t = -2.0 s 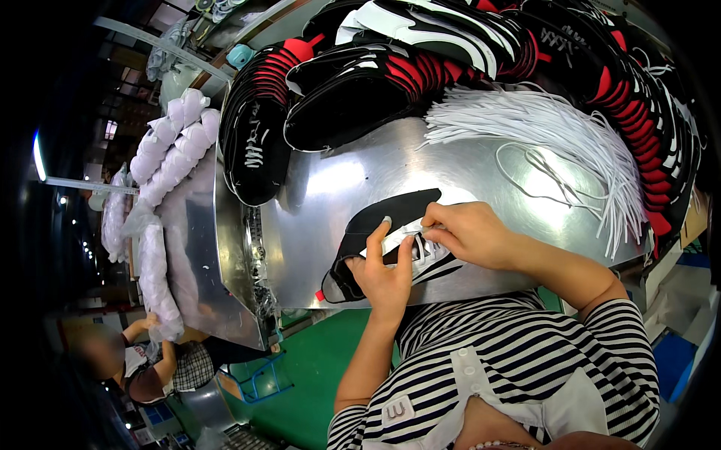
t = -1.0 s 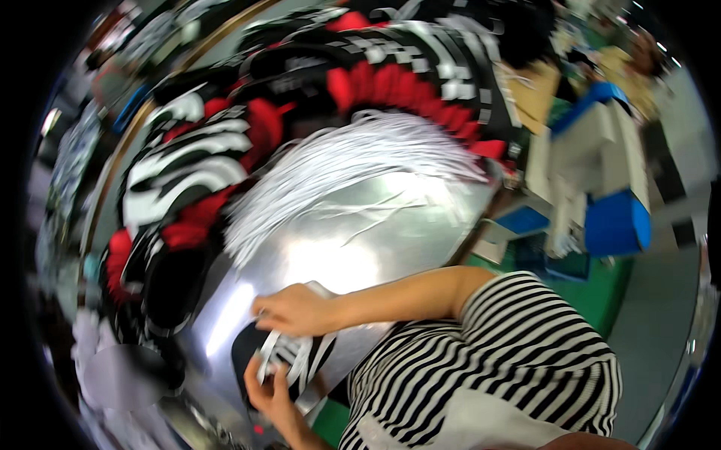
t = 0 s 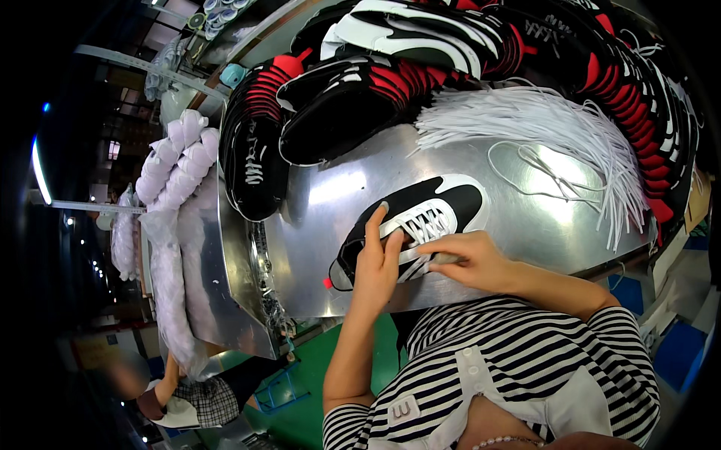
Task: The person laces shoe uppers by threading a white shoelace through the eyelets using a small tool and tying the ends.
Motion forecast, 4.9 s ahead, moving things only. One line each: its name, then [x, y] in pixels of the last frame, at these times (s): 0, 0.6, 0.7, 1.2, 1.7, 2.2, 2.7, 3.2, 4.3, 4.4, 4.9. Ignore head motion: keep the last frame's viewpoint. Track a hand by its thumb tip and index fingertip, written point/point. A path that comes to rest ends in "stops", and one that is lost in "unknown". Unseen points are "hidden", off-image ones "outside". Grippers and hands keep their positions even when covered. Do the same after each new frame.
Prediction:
black and white shoe upper with red heel: [408, 228] [406, 233] [407, 233] [409, 233] [407, 234] [412, 246] [414, 247] [358, 247] [280, 176] [281, 176] [279, 186]
small metal lacing awl: [444, 259] [435, 234] [433, 233] [441, 253] [425, 253] [434, 196] [455, 186] hidden [459, 197] stops
white shoelace: [426, 226] [421, 222] [421, 221] [424, 225] [419, 225] [439, 239] [443, 237] [401, 232] [280, 181] [281, 180] [276, 185]
left hand: [397, 237]/[383, 214] [417, 261]/[403, 254] [417, 257]/[402, 251] [419, 257]/[407, 251] [418, 261]/[410, 251] [432, 274]/[425, 266] [387, 309]/[368, 302] [324, 288]/[300, 244] [269, 98]/[274, 102] [268, 99]/[274, 103] [254, 110]/[261, 111]
right hand: [437, 268]/[429, 257] [414, 246]/[420, 250] [413, 245]/[418, 244] [437, 258]/[442, 253] [428, 257]/[435, 248] [433, 203]/[434, 192] [457, 196]/[451, 185] [423, 187]/[416, 185] [274, 57]/[271, 45] [275, 59]/[270, 44] [268, 79]/[269, 59]

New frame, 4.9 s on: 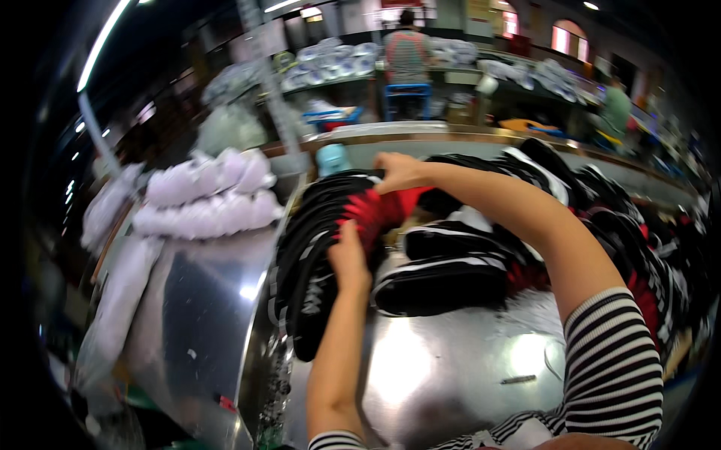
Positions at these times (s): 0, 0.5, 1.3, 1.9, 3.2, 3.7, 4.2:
black and white shoe upper with red heel: [315, 304] [367, 233] [617, 227] [642, 237] stops
small metal lacing awl: [517, 379] [517, 379] [517, 379] [517, 379] [510, 387] [520, 332] hidden
stack of laced black and red shoe uppers: [336, 231] [582, 148] [668, 256] [669, 262] stops
stack of unlaced black and red shoe uppers: [456, 278] [456, 278] [456, 278] [456, 278] [464, 295] [478, 301] [478, 301]
black and white shoe upper with red heel: hidden hidden hidden hidden [413, 347] [420, 401] [467, 411]
white shoelace: [311, 299] [367, 233] [640, 235] stops
left hand: [349, 221]/[347, 223] [549, 197]/[541, 177] [672, 257]/[662, 255] [523, 319]/[533, 297] [492, 318]/[464, 298] [432, 424]/[428, 405] [401, 434]/[413, 416]
right hand: [373, 195]/[376, 171] [654, 186]/[665, 130] [688, 293]/[699, 284] [687, 316]/[692, 304] [510, 393]/[509, 382] [515, 332]/[517, 326] [516, 339]/[521, 331]

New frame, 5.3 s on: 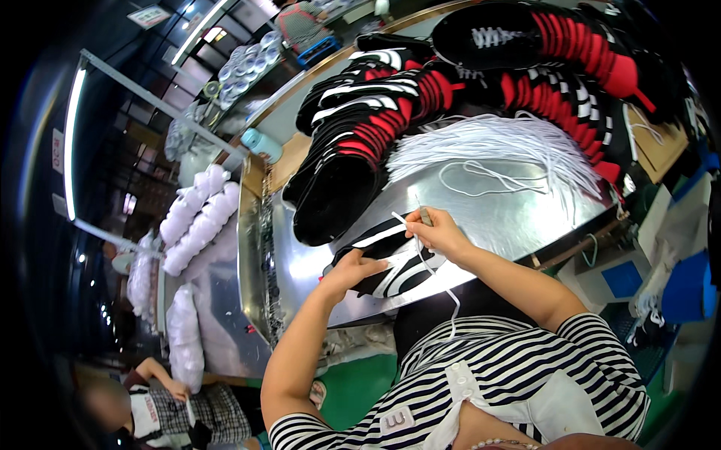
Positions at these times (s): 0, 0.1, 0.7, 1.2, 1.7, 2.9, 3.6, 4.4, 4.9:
small metal lacing awl: [425, 216] [418, 225] [439, 229] [421, 241] hidden [421, 250] [504, 271] [425, 184] [435, 244]
black and white shoe upper with red heel: [385, 261] [382, 265] [387, 245] [384, 255] [380, 278] [373, 250] [380, 241] [391, 246] [391, 245]
white shoelace: [434, 270] [435, 277] [447, 268] [432, 264] [436, 283] [419, 283] [434, 261] [416, 227] [407, 230]
left hand: [384, 257]/[382, 250] [384, 239]/[394, 246] [401, 236]/[416, 232] [402, 247]/[404, 242] [411, 262]/[409, 247] [392, 264]/[389, 259] [389, 251]/[385, 246] [414, 241]/[404, 249] [411, 236]/[401, 244]
right hand: [409, 225]/[408, 225] [403, 231]/[403, 232] [423, 237]/[424, 239] [422, 253]/[425, 243] [418, 258]/[418, 250] [408, 259]/[416, 264] [496, 288]/[493, 282] [413, 198]/[417, 187] [433, 254]/[438, 250]

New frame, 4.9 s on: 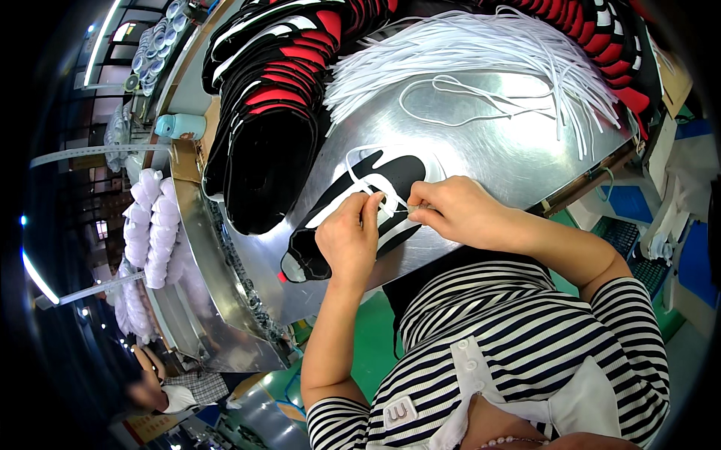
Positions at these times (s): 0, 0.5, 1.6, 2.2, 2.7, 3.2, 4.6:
small metal lacing awl: [415, 209] hidden [434, 153] [449, 168] [454, 166] [470, 150] [411, 180]
black and white shoe upper with red heel: [355, 214] [360, 223] [348, 216] [363, 218] [372, 216] [376, 193] [368, 206]
white shoelace: [372, 189] [371, 184] [402, 243] [412, 243] [419, 240] [345, 214] [411, 214]
left hand: [379, 196]/[368, 207] [393, 222]/[391, 211] [358, 242]/[373, 228] [372, 218]/[370, 211] [387, 224]/[385, 220] [238, 282]/[235, 283] [383, 194]/[385, 198]
right hand: [414, 217]/[419, 207] [410, 221]/[409, 206] [409, 191]/[411, 153] [424, 191]/[434, 170] [429, 192]/[438, 172] [439, 161]/[448, 153] [402, 200]/[403, 168]

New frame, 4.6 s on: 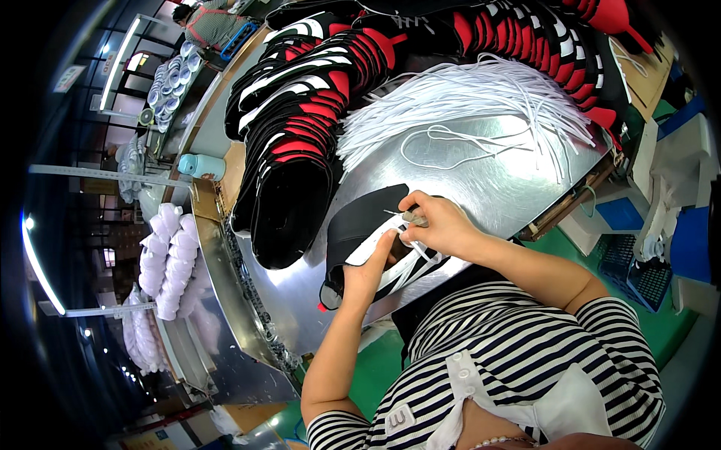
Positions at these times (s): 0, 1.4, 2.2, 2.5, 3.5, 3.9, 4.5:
small metal lacing awl: [412, 218] [403, 203] [397, 193] [431, 252] [400, 265] [406, 204] [400, 207]
black and white shoe upper with red heel: [377, 242] [387, 250] [387, 251] [391, 250] [388, 250] [388, 260] [392, 253]
white shoelace: [415, 247] [426, 249] [420, 248] [411, 246] [392, 273] [412, 258] [417, 248]
left hand: [389, 231]/[391, 235] [400, 241]/[393, 227] [404, 276]/[398, 275] [403, 268]/[388, 264] [408, 283]/[403, 283] [412, 285]/[405, 285] [407, 241]/[352, 222]
right hand: [406, 236]/[406, 209] [405, 207]/[403, 198] [398, 198]/[398, 187] [431, 259]/[433, 247] [410, 266]/[402, 259] [391, 243]/[377, 231] [391, 221]/[387, 218]

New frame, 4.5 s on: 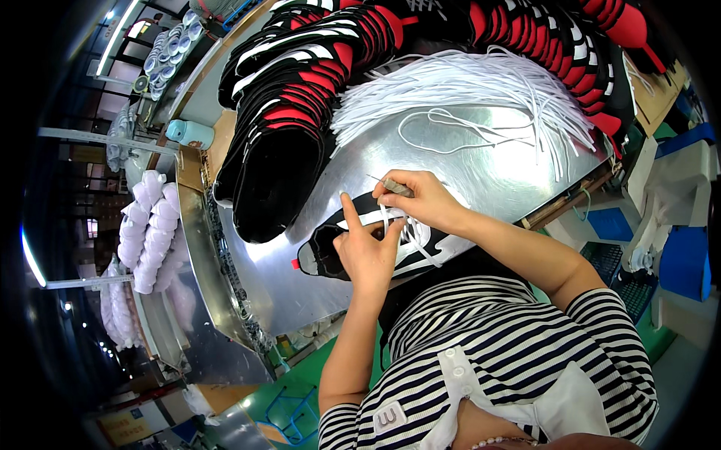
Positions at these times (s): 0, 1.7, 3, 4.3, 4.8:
small metal lacing awl: [394, 187] [375, 214] [405, 189] hidden [441, 215]
black and white shoe upper with red heel: [381, 234] [366, 247] [384, 236] [386, 227] [381, 211]
white shoelace: [408, 231] [401, 248] [417, 240] [412, 218] [416, 219]
left hand: [398, 223]/[342, 198] [370, 242]/[350, 228] [369, 248]/[355, 225] [407, 239]/[395, 232] [410, 236]/[401, 226]
right hand: [383, 200]/[379, 197] [368, 231]/[363, 224] [407, 198]/[408, 188] [448, 257]/[444, 244] [423, 231]/[427, 226]

